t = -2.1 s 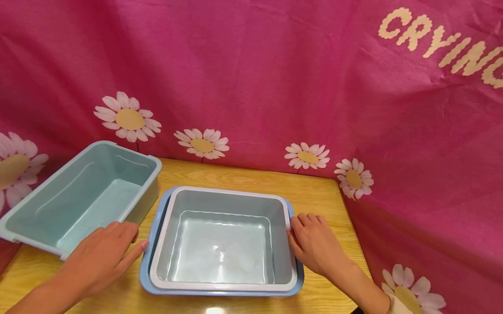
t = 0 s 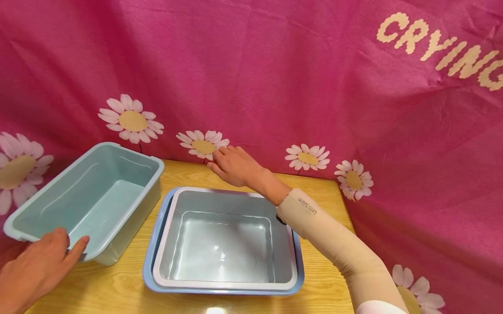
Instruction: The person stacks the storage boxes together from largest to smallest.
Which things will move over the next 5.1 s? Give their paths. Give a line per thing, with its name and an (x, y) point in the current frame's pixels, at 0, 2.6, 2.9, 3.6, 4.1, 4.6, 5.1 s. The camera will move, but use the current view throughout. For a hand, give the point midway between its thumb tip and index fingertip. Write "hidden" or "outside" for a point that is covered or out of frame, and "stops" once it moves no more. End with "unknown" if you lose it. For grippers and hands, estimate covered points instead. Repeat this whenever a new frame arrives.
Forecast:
light teal plastic storage box: (88, 202) (87, 204) (92, 205) (96, 206) (98, 205) (98, 203) (98, 195)
right hand: (218, 165) (170, 170) (172, 174) (172, 172) (173, 172) (174, 171) (177, 169)

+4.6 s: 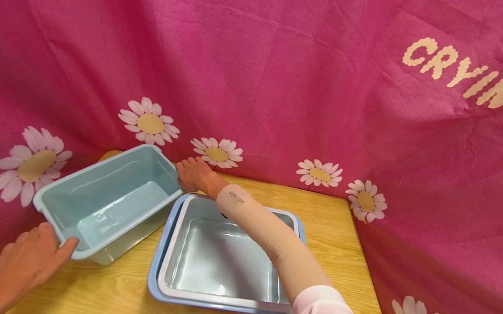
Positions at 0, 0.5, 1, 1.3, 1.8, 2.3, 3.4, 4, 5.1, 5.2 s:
light teal plastic storage box: (112, 202) (113, 194) (120, 186) (124, 182) (135, 174) (147, 167) (176, 156) (191, 152) (216, 145) (218, 144)
left hand: (74, 236) (71, 222) (80, 213) (88, 205) (96, 195) (102, 187) (129, 169) (145, 162) (169, 153) (170, 151)
right hand: (187, 176) (190, 174) (196, 170) (201, 170) (211, 165) (222, 162) (244, 162) (257, 167) (278, 166) (281, 166)

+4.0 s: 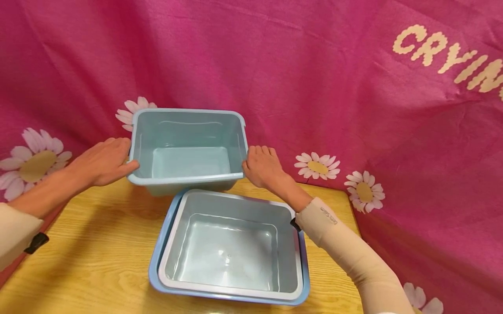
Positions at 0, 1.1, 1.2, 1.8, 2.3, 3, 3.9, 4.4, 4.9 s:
light teal plastic storage box: (188, 148) (212, 141) (213, 140) (219, 135) (225, 132) (233, 141) (240, 161) (243, 176) (244, 187)
left hand: (143, 159) (166, 150) (167, 148) (170, 142) (169, 139) (176, 147) (179, 167) (175, 180) (175, 190)
right hand: (253, 161) (274, 160) (276, 159) (285, 158) (296, 158) (310, 169) (325, 194) (330, 207) (331, 217)

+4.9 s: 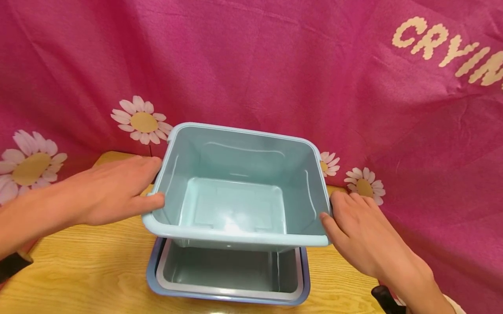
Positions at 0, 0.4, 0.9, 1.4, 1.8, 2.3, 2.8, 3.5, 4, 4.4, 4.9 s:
light teal plastic storage box: (240, 187) (240, 195) (241, 204) (241, 212) (239, 216) (237, 221) (236, 225) (234, 230) (233, 232) stops
left hand: (170, 191) (174, 195) (174, 202) (175, 209) (177, 212) (177, 216) (177, 224) (176, 228) (175, 230) stops
right hand: (329, 216) (332, 226) (333, 234) (330, 241) (324, 243) (316, 245) (312, 249) (309, 253) (306, 254) (305, 255) (303, 257)

